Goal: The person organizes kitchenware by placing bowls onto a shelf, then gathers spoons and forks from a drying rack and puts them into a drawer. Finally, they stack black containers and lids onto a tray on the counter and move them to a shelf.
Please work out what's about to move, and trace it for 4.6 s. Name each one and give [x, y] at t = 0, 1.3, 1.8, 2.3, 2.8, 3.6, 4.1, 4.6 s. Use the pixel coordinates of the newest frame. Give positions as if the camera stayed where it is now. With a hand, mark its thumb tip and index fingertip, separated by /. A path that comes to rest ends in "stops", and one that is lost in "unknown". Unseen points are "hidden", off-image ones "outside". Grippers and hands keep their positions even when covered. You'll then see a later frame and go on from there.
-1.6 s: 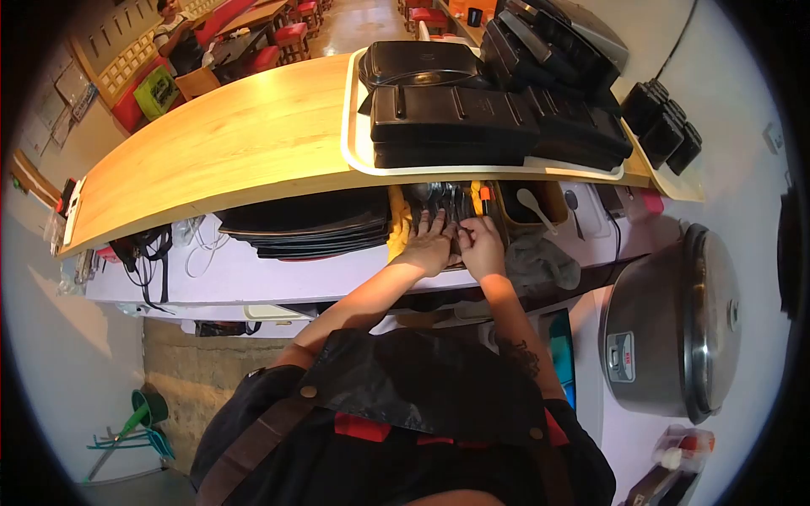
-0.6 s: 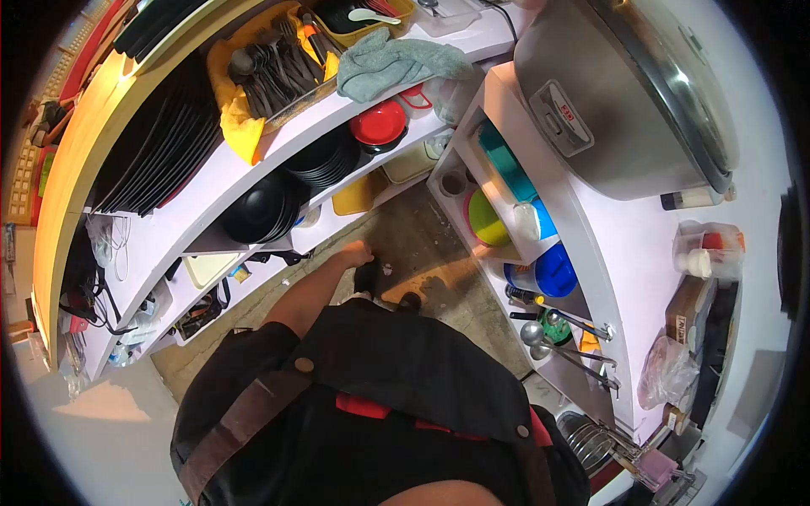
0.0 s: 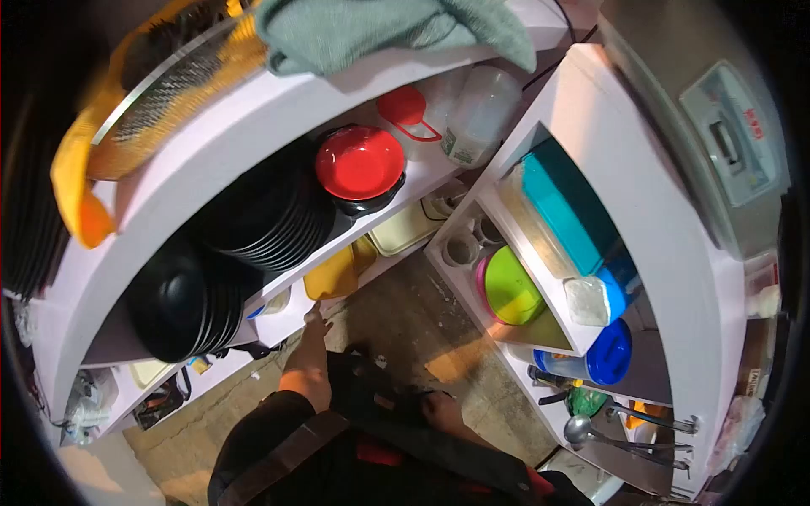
grey-green cloth: [386, 28] [386, 28] [386, 28] [386, 28] [386, 28] [386, 28] [386, 28] outside
right hand: [424, 402]/[426, 397] [445, 429]/[440, 419] [429, 387]/[421, 374] [440, 93]/[424, 84] outside outside outside outside

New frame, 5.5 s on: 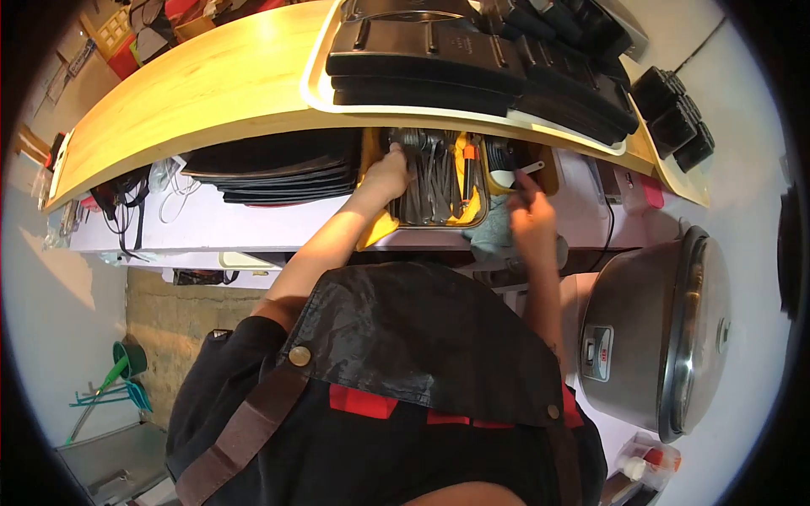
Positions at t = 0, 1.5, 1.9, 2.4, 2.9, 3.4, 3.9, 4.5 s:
bunch of metal spoons and forks: [427, 177] [421, 156] [415, 155] [409, 159] [411, 159] [414, 160] [416, 152] [424, 149]
left hand: [408, 171]/[397, 153] [420, 183]/[415, 169] [405, 184]/[400, 170] [395, 189]/[392, 175] [396, 185]/[394, 172] [406, 191]/[403, 175] [428, 193]/[417, 168] [426, 187]/[431, 166]
right hand: [521, 201]/[519, 172] [450, 153]/[451, 141] [418, 166]/[422, 156] [419, 161]/[424, 150] [418, 164]/[431, 146] [427, 165]/[432, 150] stops

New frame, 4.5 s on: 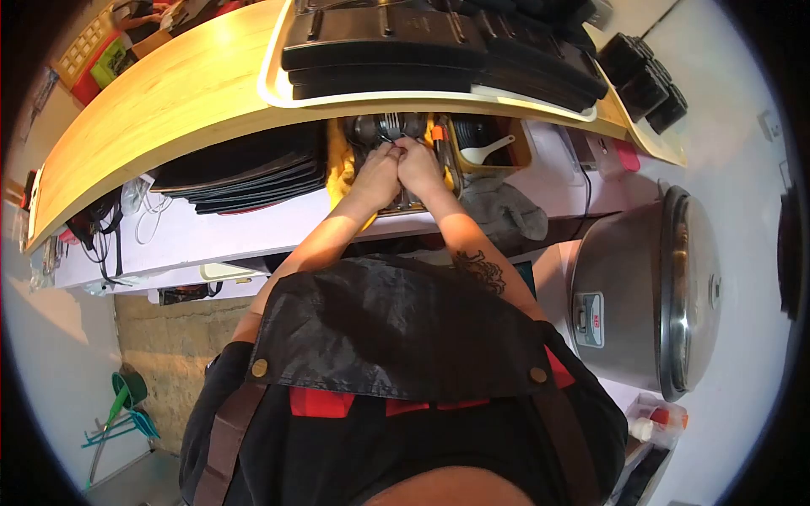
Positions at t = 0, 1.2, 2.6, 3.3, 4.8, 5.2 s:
grey-green cloth: [506, 213] [457, 180] [445, 191] stops
small black rectangular dish: hidden hidden hidden outside [203, 268] [209, 244]
long black divided dish: hidden hidden outside outside [183, 366] [206, 380]
left hand: [397, 173]/[400, 151] [457, 176]/[449, 134] outside unknown
right hand: [401, 147]/[399, 137] [556, 147]/[562, 145] outside outside [213, 278]/[215, 261] [223, 251]/[210, 229]

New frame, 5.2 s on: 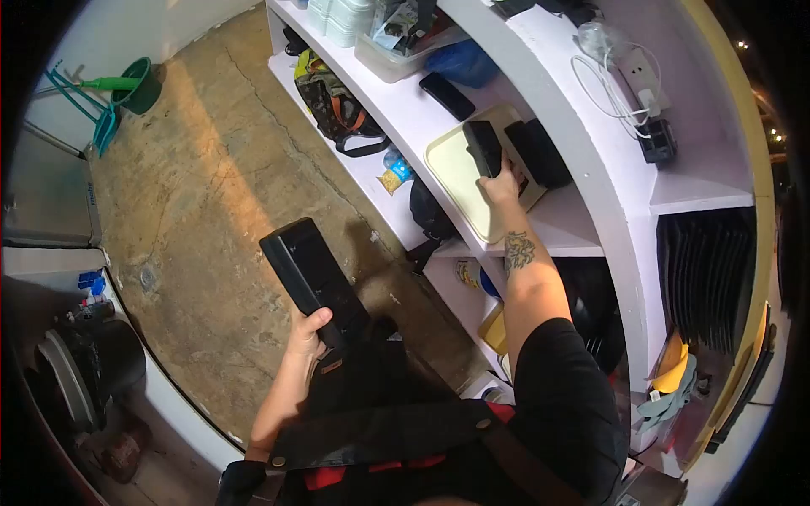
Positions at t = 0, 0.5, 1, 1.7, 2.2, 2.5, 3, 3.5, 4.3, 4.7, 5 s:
small black rectangular dish: [482, 148] [503, 144] [513, 145] hidden hidden hidden hidden hidden hidden hidden hidden
long black divided dish: [314, 278] [311, 272] [321, 262] [478, 155] [517, 145] [518, 142] hidden hidden hidden hidden hidden
long black divided dish: hidden hidden hidden [387, 191] [389, 220] [426, 206] [517, 168] hidden hidden hidden hidden
left hand: [331, 309]/[328, 274] [326, 297]/[323, 267] [340, 286]/[333, 258] [416, 211]/[391, 182] [406, 228]/[393, 202] [430, 210]/[427, 195] [528, 167]/[518, 147] [550, 149]/[542, 142] [505, 129]/[501, 129] [488, 146]/[482, 146] [437, 309]/[437, 307]
right hand: [483, 175]/[507, 145] [502, 167]/[524, 148] [515, 161]/[530, 152] [460, 153]/[482, 135] [509, 155]/[532, 129] [509, 132]/[541, 123] unknown

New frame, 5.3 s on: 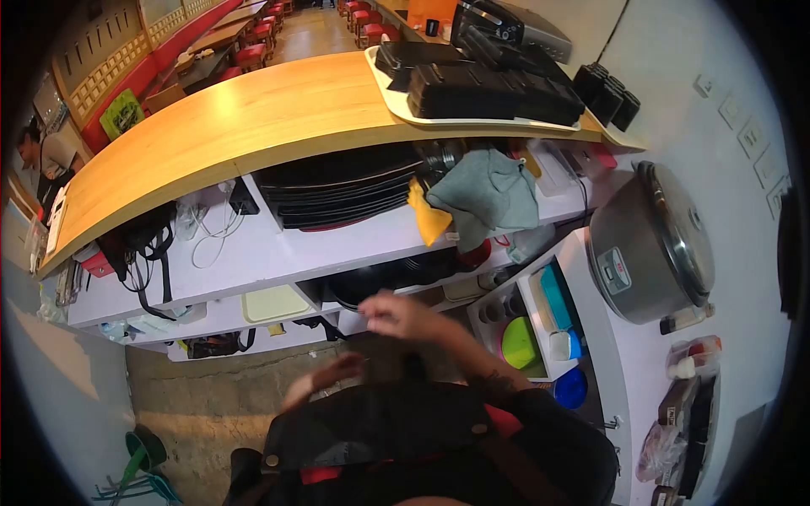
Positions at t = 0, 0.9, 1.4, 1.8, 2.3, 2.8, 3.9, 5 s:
stack of long black divided dishes: [462, 92] [457, 93] [460, 88] [477, 83] [502, 109] [557, 127] [268, 298] hidden
left hand: [357, 368]/[362, 355] [439, 115]/[432, 61] [460, 96]/[446, 47] [488, 89]/[493, 47] [523, 103]/[556, 85] [565, 160]/[567, 157] [248, 318]/[235, 296] [270, 320]/[269, 315]
right hand: [375, 323]/[368, 309] [504, 113]/[519, 95] [507, 100]/[506, 93] [525, 94]/[507, 93] [544, 94]/[512, 93] [573, 128]/[532, 108] [270, 291]/[274, 293] [299, 353]/[299, 349]

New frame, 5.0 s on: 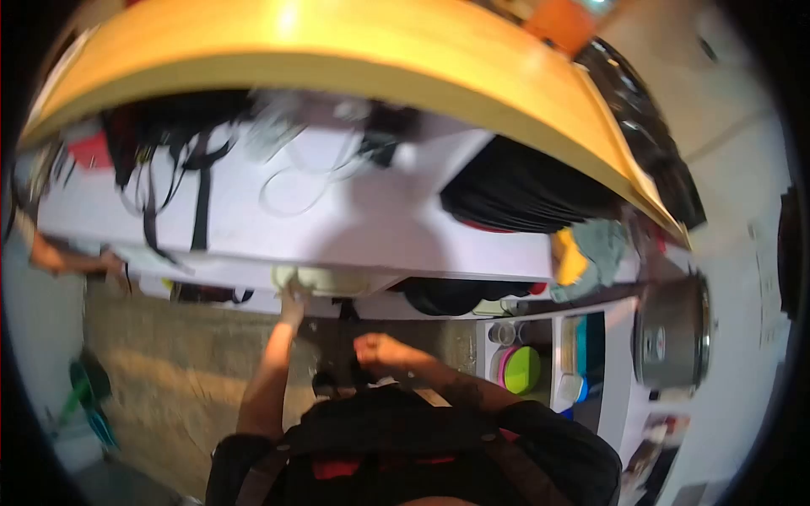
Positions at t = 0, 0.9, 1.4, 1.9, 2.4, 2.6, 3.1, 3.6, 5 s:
long black divided dish: [724, 226] [724, 226] [706, 209] [705, 209] [708, 213] [707, 213] [706, 218] [723, 209] [358, 360]
long black divided dish: hidden hidden hidden hidden hidden hidden hidden [676, 203] [691, 223]
left hand: [304, 291]/[302, 283] [647, 171]/[649, 126] [697, 183]/[679, 188] [688, 184]/[678, 181] [692, 188]/[679, 188] [692, 180]/[680, 180] [692, 204]/[678, 179] [697, 182]/[688, 159] [324, 381]/[311, 350]
right hand: [360, 353]/[356, 345] [686, 243]/[686, 233] [698, 207]/[689, 205] [699, 200]/[690, 202] [700, 205]/[694, 206] [699, 204]/[694, 203] [694, 203]/[691, 202] [693, 202]/[692, 192] [692, 258]/[685, 213]

